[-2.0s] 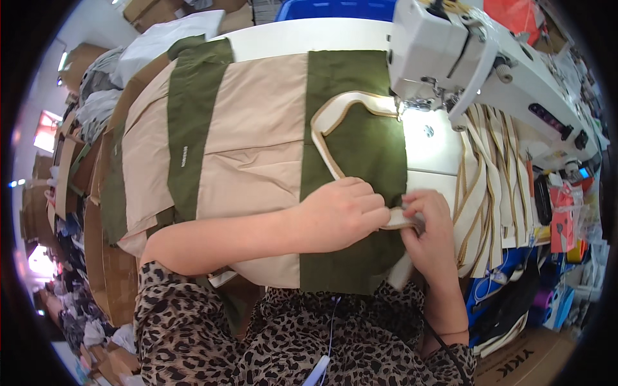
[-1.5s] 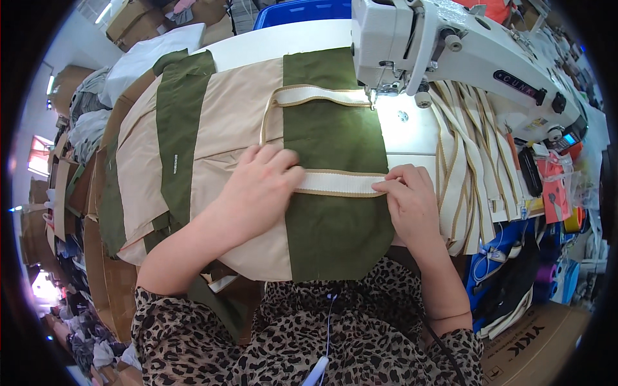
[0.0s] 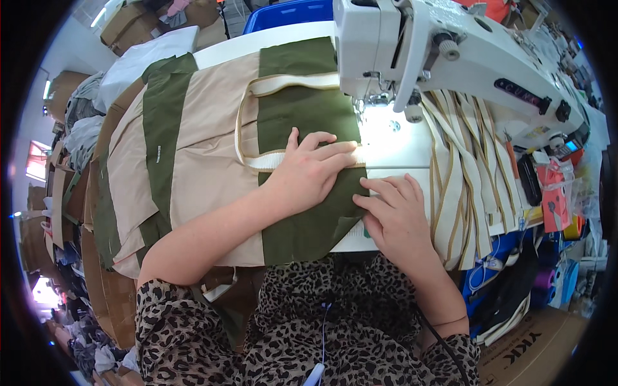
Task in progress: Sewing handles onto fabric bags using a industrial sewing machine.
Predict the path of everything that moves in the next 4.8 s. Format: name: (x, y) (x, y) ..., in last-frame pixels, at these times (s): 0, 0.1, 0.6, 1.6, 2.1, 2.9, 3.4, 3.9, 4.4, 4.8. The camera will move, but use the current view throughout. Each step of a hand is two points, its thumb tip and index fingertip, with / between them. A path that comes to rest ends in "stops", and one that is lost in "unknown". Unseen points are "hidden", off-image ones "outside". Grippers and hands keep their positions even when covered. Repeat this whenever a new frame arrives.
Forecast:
green and beige fabric bag panel: (241, 159) (241, 152) (247, 138) (250, 137) (248, 136) (255, 133) (251, 136) (255, 125) (252, 130) (231, 171)
white webbing strap with tan edges: (238, 121) (237, 113) (249, 101) (249, 101) (248, 101) (250, 96) (249, 99) (251, 86) (249, 89) (240, 134)
left hand: (336, 174)/(351, 166) (332, 158)/(346, 151) (340, 154)/(355, 148) (341, 156)/(354, 147) (341, 150)/(354, 143) (338, 134)/(351, 128) (338, 135)/(356, 130) (334, 117)/(351, 113) (334, 118)/(351, 113) (336, 173)/(348, 166)
right hand: (368, 221)/(362, 204) (366, 210)/(360, 190) (370, 214)/(361, 195) (369, 212)/(362, 196) (369, 209)/(363, 193) (372, 201)/(366, 186) (374, 203)/(367, 188) (373, 189)/(365, 173) (375, 189)/(367, 174) (369, 214)/(368, 190)

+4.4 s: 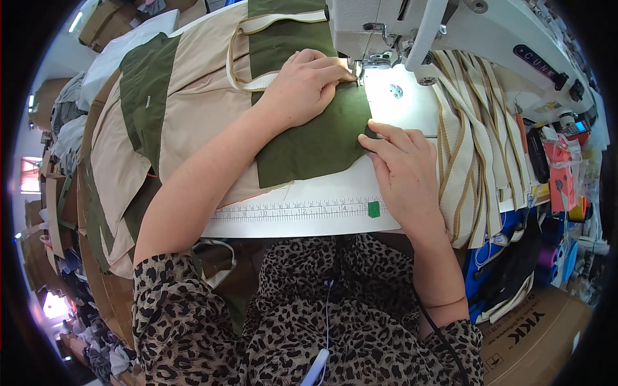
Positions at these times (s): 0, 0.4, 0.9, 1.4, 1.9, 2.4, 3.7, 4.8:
green and beige fabric bag panel: (234, 101) (222, 145) (179, 225) (137, 322) (185, 313) (193, 298) (134, 321) hidden
white webbing strap with tan edges: (230, 58) (223, 108) (226, 171) (186, 242) (224, 243) (223, 247) hidden hidden
green and beige fabric bag panel: (114, 150) (114, 150) (114, 150) (114, 150) (114, 150) (114, 150) (173, 202) (209, 177)
left hand: (327, 82)/(346, 77) (332, 142)/(345, 134) (154, 156)/(134, 143) (121, 328)/(113, 320) (169, 328)/(163, 328) (163, 314)/(152, 317) (233, 270)/(227, 235) (356, 165)/(353, 133)
right hand: (376, 159)/(367, 142) (371, 188)/(369, 161) (254, 221)/(233, 176) (231, 288)/(195, 275) (244, 260)/(226, 231) (248, 250)/(239, 231) (333, 222)/(315, 215) (408, 248)/(419, 241)

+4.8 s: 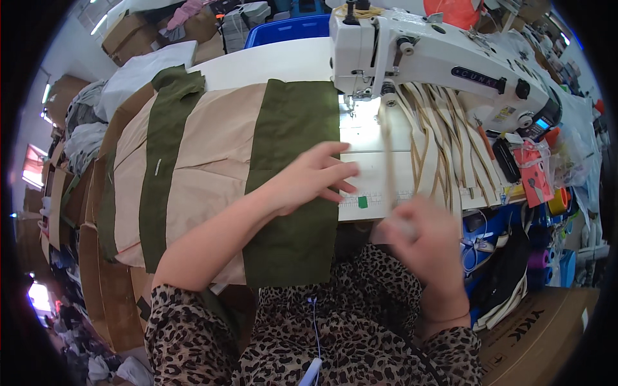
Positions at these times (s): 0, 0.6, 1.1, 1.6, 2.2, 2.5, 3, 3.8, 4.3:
green and beige fabric bag panel: (237, 174) (237, 174) (237, 175) (246, 173) (247, 169) (246, 172) (246, 169) (255, 160) (256, 161)
white webbing strap with tan edges: (389, 169) (265, 224) (287, 196) (297, 201) (296, 201) (295, 202) (296, 201) (306, 181) (305, 178)
left hand: (350, 169)/(348, 152) (320, 146)/(317, 150) (320, 141)/(329, 134) (330, 150)/(340, 143) (329, 151)/(341, 145) (329, 151)/(341, 144) (332, 148)/(342, 143) (339, 133)/(348, 128) (338, 130)/(347, 127)
right hand: (393, 227)/(400, 219) (302, 294)/(286, 283) (343, 232)/(331, 218) (359, 233)/(350, 224) (359, 234)/(350, 226) unknown

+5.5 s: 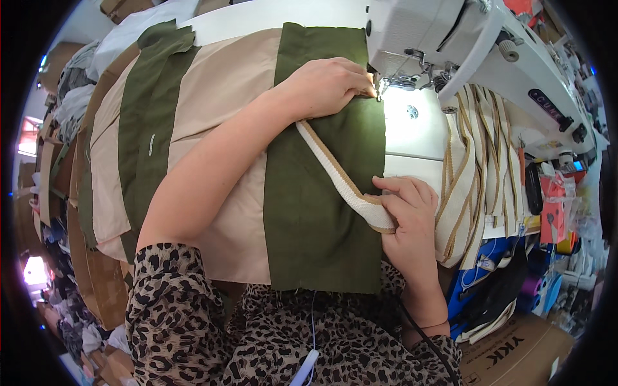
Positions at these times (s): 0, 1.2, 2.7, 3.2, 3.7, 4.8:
green and beige fabric bag panel: (246, 159) (246, 163) (257, 161) (244, 134) (245, 134) (257, 106)
white webbing strap with tan edges: (317, 147) (229, 126) (241, 124) (232, 97) (232, 94) (246, 63)
left hand: (359, 88)/(368, 92) (254, 154)/(249, 148) (356, 199)/(377, 191) (342, 164)/(363, 156) (344, 166)/(364, 157) (355, 121)/(369, 117)
right hand: (373, 214)/(372, 201) (412, 215)/(410, 207) (385, 247)/(376, 231) (372, 220)/(363, 198) (373, 221)/(366, 201) (387, 190)/(379, 160)

